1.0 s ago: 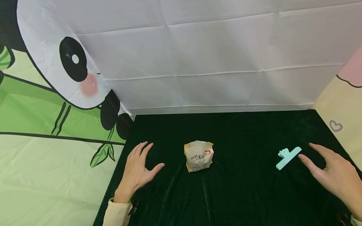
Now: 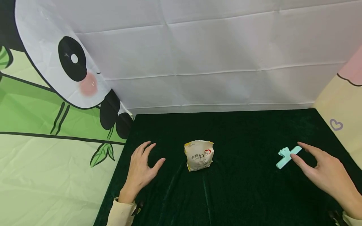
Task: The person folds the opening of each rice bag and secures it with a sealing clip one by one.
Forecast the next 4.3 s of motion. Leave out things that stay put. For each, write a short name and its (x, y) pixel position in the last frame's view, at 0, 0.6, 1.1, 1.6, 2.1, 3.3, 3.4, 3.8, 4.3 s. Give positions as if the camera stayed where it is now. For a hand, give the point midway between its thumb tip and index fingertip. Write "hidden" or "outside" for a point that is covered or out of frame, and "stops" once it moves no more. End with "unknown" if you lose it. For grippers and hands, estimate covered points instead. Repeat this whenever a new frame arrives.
left hand: (155, 151) (155, 151) (157, 152) (157, 153) (159, 152) (163, 153) (164, 153) (167, 154) (168, 155)
right hand: (289, 148) (286, 149) (281, 150) (278, 150) (273, 149) (258, 150) (258, 149) (253, 150) (249, 150)

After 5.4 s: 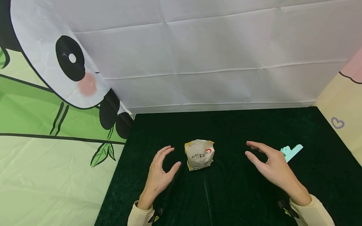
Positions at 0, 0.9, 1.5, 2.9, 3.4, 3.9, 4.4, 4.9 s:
left hand: (172, 155) (175, 156) (176, 156) (177, 153) (177, 152) (178, 150) (180, 149) (183, 147)
right hand: (241, 147) (236, 147) (232, 147) (225, 146) (221, 146) (218, 145) (216, 145) (214, 145)

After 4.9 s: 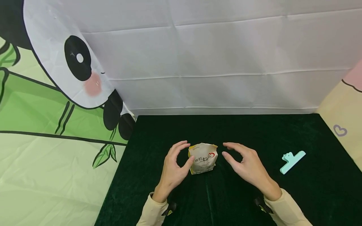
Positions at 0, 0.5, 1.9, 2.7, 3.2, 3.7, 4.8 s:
left hand: (187, 150) (188, 150) (193, 149) (194, 147) (195, 146) stops
right hand: (218, 148) (215, 148) (209, 147) (205, 145) (202, 145) stops

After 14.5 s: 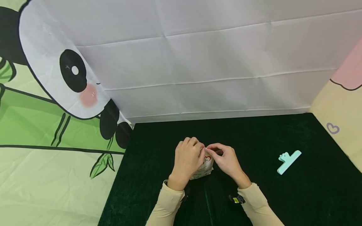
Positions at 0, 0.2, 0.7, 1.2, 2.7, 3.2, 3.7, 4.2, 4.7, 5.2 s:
small white and yellow rice bag: (204, 166) (204, 166) (204, 166) (205, 166) (206, 169) (206, 169) (208, 168) stops
left hand: (198, 147) (198, 147) (199, 147) (199, 148) (202, 150) (201, 150) (204, 150) stops

